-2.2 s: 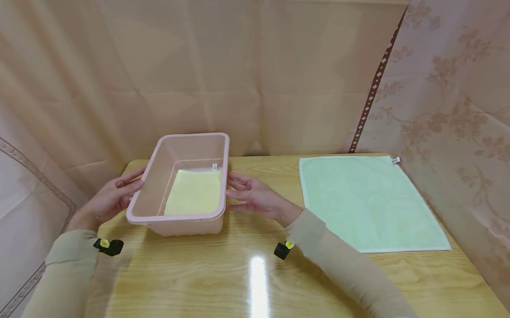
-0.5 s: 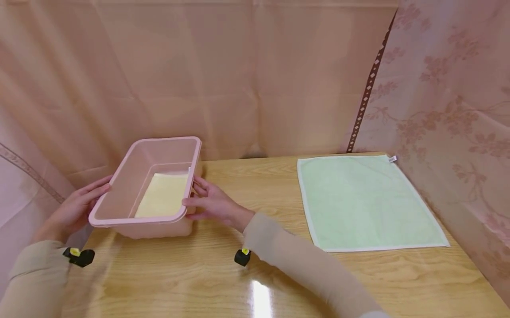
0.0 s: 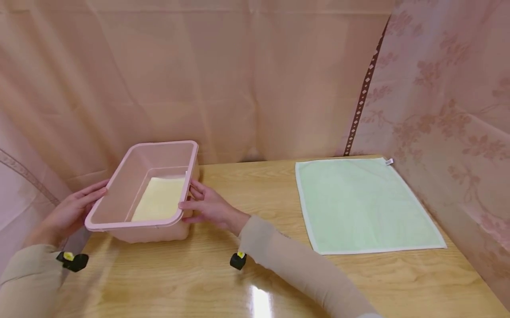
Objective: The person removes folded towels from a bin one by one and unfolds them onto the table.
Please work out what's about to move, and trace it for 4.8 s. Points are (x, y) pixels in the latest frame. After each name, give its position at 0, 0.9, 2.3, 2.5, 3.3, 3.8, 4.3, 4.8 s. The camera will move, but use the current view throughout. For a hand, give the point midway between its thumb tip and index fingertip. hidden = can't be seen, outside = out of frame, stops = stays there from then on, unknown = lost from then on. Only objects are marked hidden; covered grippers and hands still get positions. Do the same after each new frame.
left hand: (108, 186) (118, 145) (178, 183) (179, 182) (174, 191) (171, 194) (172, 180) (173, 173)
right hand: (185, 190) (184, 189) (180, 209) (176, 214) (178, 220) stops

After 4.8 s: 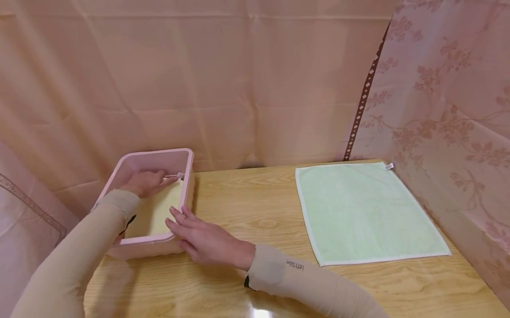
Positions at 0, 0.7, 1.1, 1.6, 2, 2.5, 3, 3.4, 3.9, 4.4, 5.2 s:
yellow towel: (155, 208) (157, 194) (158, 189) (160, 165) (164, 152) (191, 149) (234, 156) (271, 192) (275, 228) (278, 233) (281, 229)
left hand: (171, 181) (168, 167) (164, 164) (149, 143) (154, 126) (171, 109) (214, 111) (249, 142) (261, 185) (269, 196) (273, 196)

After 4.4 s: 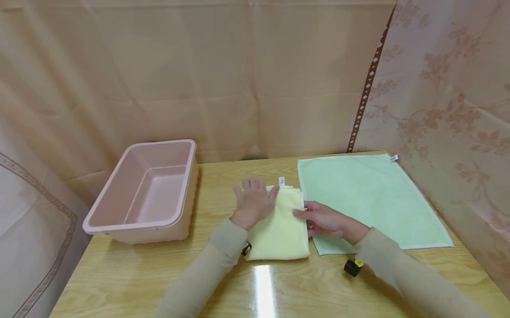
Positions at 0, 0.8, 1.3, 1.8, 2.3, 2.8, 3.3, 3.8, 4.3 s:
yellow towel: (277, 223) (280, 219) (278, 219) (278, 219) (278, 219) (278, 219) (276, 217) (272, 209) (264, 214)
left hand: (269, 187) (274, 188) (276, 186) (294, 183) (306, 228) (310, 232) (309, 227) (286, 207) (246, 204)
right hand: (290, 210) (305, 202) (305, 202) (307, 199) (306, 188) (300, 193) (299, 192) (285, 176) (256, 169)

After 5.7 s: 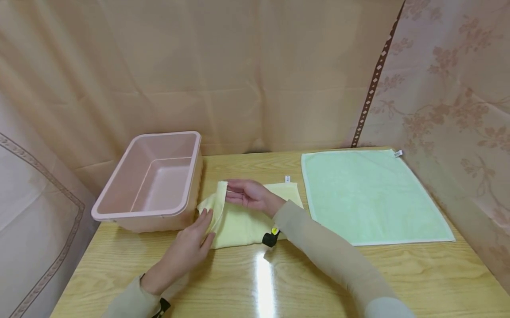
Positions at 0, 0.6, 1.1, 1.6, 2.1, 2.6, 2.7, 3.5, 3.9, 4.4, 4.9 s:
yellow towel: (247, 218) (252, 217) (260, 211) (260, 211) (260, 211) (258, 210) (258, 209) (258, 191) (259, 180) stops
left hand: (214, 221) (209, 216) (213, 213) (219, 198) (219, 190) (220, 189) (220, 189) (224, 178) (223, 164) (225, 160) (227, 158)
right hand: (227, 183) (249, 191) (281, 185) (315, 177) (309, 179) (305, 183) (304, 183) (300, 168) (300, 159) stops

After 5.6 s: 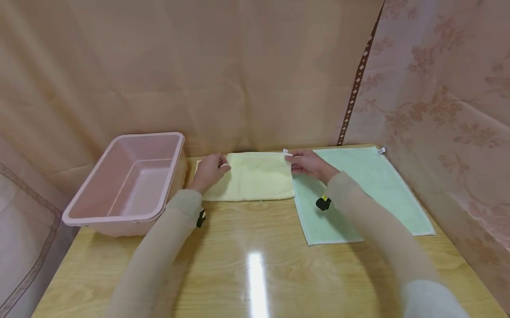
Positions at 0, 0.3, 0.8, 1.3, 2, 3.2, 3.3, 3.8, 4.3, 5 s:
yellow towel: (249, 178) (253, 179) (249, 181) (246, 182) (243, 196) (244, 209) stops
left hand: (229, 166) (229, 178) (233, 193) (231, 202) (218, 238) (218, 239) (217, 240) (215, 242) (226, 206) (232, 178)
right hand: (286, 158) (290, 164) (289, 177) (288, 198) (293, 227) (285, 232) (286, 233) unknown

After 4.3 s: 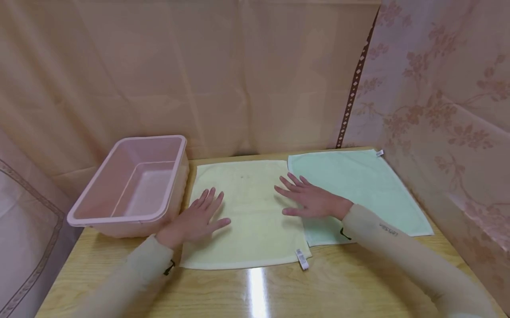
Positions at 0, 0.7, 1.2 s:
left hand: (227, 207) (233, 180) (233, 178)
right hand: (280, 202) (272, 175) (272, 174)

